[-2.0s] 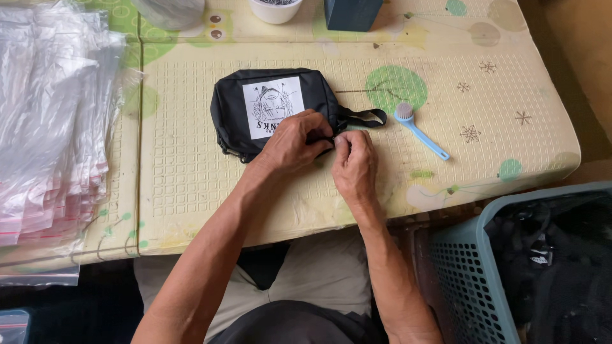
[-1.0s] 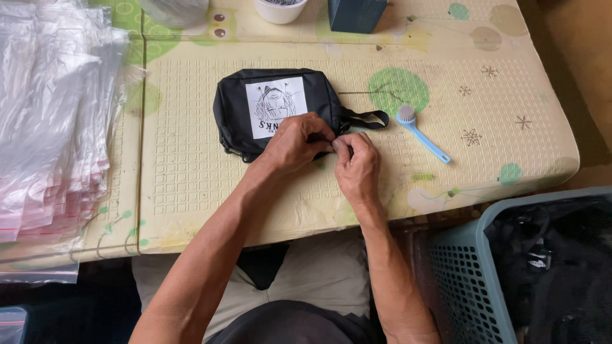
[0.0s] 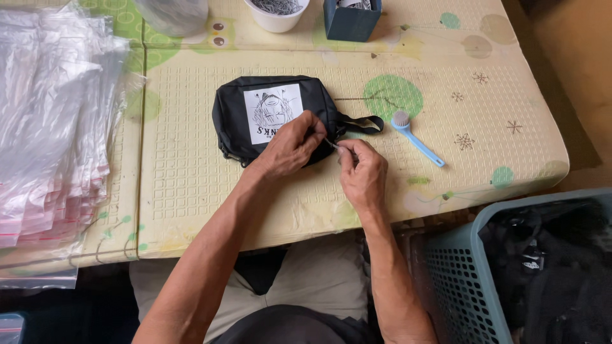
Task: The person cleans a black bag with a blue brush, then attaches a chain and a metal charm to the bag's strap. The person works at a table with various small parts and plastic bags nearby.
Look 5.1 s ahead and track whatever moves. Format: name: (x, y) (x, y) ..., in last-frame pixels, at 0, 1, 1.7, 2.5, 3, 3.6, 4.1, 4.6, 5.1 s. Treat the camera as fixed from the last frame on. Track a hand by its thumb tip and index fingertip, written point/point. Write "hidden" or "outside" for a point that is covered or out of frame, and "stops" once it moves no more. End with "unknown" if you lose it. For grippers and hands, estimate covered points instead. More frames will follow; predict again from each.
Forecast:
metal safety pin: (332, 144) (328, 145) (333, 150) (323, 142) (322, 140) (317, 139) (316, 135) stops
left hand: (320, 137)/(321, 133) (317, 139)/(314, 127) (315, 140)/(313, 125) (315, 136)/(310, 119) (313, 133)/(303, 109) (313, 133)/(302, 106) (309, 130)/(303, 107) (312, 132)/(308, 114) (312, 131)/(308, 122)
right hand: (342, 147)/(339, 147) (341, 148)/(337, 146) (338, 166)/(348, 142) (325, 147)/(324, 141) (329, 146)/(326, 138) (314, 143)/(320, 141) (318, 138)/(316, 141) (320, 137)/(319, 139) (321, 134)/(319, 136)

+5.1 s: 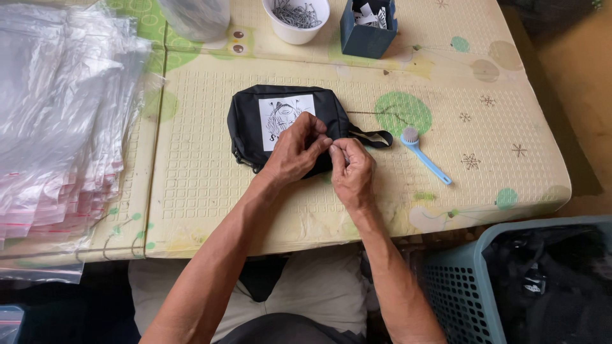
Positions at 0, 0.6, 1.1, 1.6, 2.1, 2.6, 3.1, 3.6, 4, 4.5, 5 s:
metal safety pin: (332, 143) (332, 145) (333, 149) (339, 157) (333, 154) (334, 153) (331, 146) stops
left hand: (325, 141)/(322, 132) (325, 144)/(323, 133) (327, 143)/(323, 135) (326, 145)/(322, 137) (325, 146)/(322, 137) (325, 147)/(323, 138) (326, 146)/(322, 137) (322, 137)/(320, 132) (326, 143)/(322, 135) (325, 139)/(330, 134) (259, 17)/(247, 13)
right hand: (334, 144)/(332, 147) (333, 148)/(330, 151) (328, 158)/(333, 148) (353, 172)/(342, 161) (336, 159)/(340, 154) (346, 153)/(344, 154) (334, 149)/(333, 147) (334, 149)/(331, 150) (333, 148)/(332, 150) (333, 148)/(331, 149) (332, 148)/(332, 155)

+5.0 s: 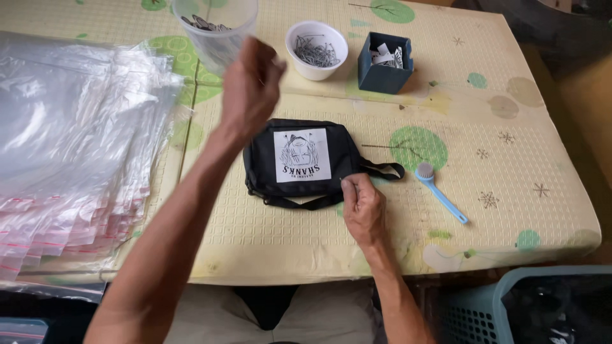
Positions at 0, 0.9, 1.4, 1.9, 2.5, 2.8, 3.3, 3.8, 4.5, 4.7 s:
brown and white bear charm: hidden (226, 28) outside (305, 160) (326, 168) (326, 168) (328, 169) (334, 173) (332, 183) (331, 185)
left hand: (283, 63)/(273, 60) (231, 34)/(211, 6) outside (326, 170)/(309, 153) (329, 155)/(328, 168) (322, 151)/(322, 172) (326, 165)/(329, 166) (330, 173)/(337, 172) (324, 192)/(336, 182) (333, 202)/(335, 188)
right hand: (347, 182)/(346, 189) (345, 179)/(344, 185) (345, 179)/(345, 185) (346, 181)/(345, 183) (346, 178)/(341, 180) (344, 179)/(339, 182) (344, 178)/(339, 181) stops

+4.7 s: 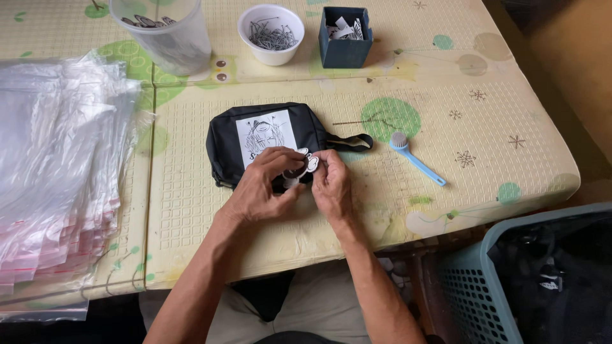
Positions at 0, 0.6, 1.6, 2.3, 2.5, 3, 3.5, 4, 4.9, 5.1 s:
left hand: (303, 183)/(304, 168) (299, 155)/(304, 148) (311, 178)/(311, 158) (304, 171)/(311, 162) (306, 168)/(313, 162) (311, 169)/(314, 162) stops
right hand: (320, 157)/(313, 158) (318, 161)/(311, 159) (313, 160)/(310, 165) (315, 163)/(316, 164) (318, 162)/(318, 163) (320, 159)/(318, 164) (320, 161)/(318, 162) (318, 162)/(316, 164) (320, 161)/(323, 162) (321, 159)/(324, 163)

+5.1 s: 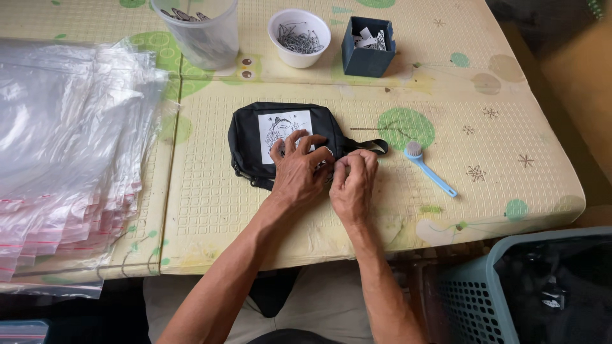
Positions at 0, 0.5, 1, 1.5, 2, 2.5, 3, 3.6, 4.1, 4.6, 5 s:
metal safety pin: (337, 161) (338, 163) (344, 172) (338, 166) (338, 160) (338, 166) (340, 169) (333, 161) (331, 159) (335, 160) (336, 156)
right hand: (339, 162)/(342, 166) (344, 162)/(344, 165) (354, 164)/(352, 162) (333, 169)/(342, 163) (342, 158)/(341, 162) (335, 173)/(349, 166) (346, 167)/(347, 177) (333, 169)/(336, 164) (331, 163)/(337, 161) (338, 162)/(336, 161) (339, 161)/(336, 161)

